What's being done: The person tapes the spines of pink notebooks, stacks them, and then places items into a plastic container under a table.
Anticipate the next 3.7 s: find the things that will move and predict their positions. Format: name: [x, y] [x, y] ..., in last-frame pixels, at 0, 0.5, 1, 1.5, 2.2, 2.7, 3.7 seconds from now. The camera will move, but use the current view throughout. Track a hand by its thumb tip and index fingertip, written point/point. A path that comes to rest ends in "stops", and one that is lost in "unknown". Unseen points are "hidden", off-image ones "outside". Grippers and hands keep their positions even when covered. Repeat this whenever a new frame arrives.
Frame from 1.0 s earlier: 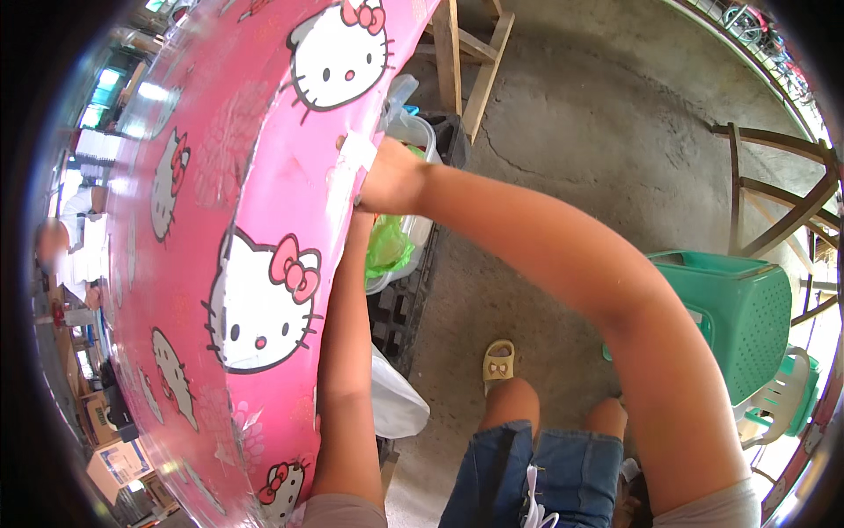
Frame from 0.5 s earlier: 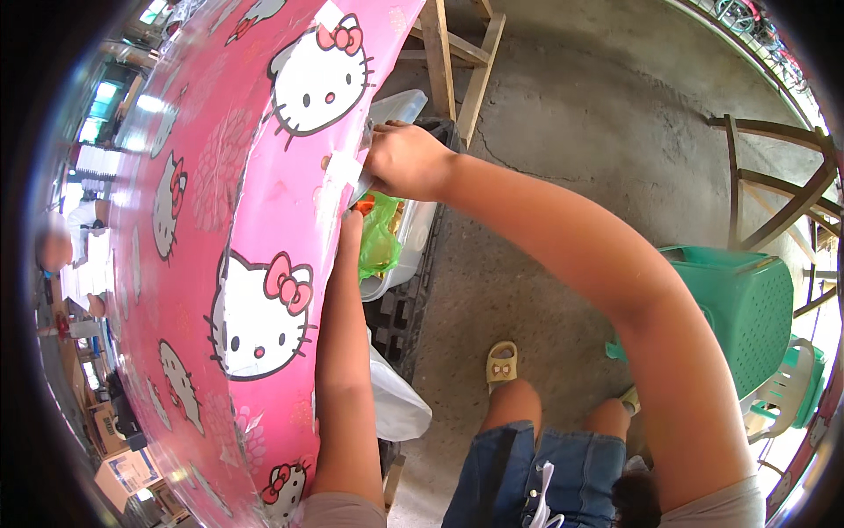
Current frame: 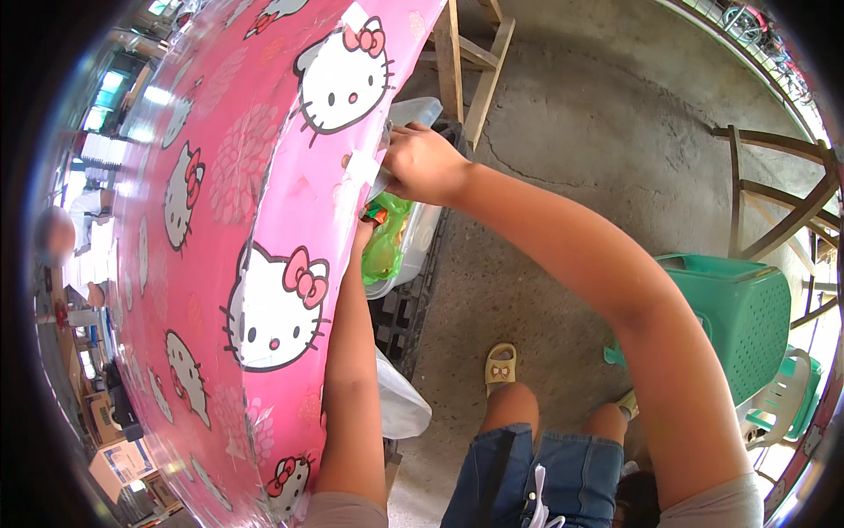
orange snack packet: [374, 215] [384, 220] [376, 223] [383, 221] [392, 256] [385, 301] [375, 394]
clear plastic container lid: [402, 128] [421, 126] [407, 131] [412, 126] hidden hidden [426, 203]
green plastic bag: [385, 242] [385, 242] [385, 242] [385, 242] [407, 278] [394, 267] [394, 267]
left hand: [369, 210]/[356, 191] [393, 223]/[380, 203] [389, 224]/[367, 205] [381, 233]/[368, 212] [394, 259]/[377, 248] [285, 321]/[285, 303] [325, 387]/[336, 368]
right hand: [388, 178]/[371, 157] [411, 173]/[398, 149] [401, 180]/[382, 154] [387, 189]/[378, 162] [381, 227]/[359, 207] [361, 184]/[344, 147] [411, 305]/[377, 282]

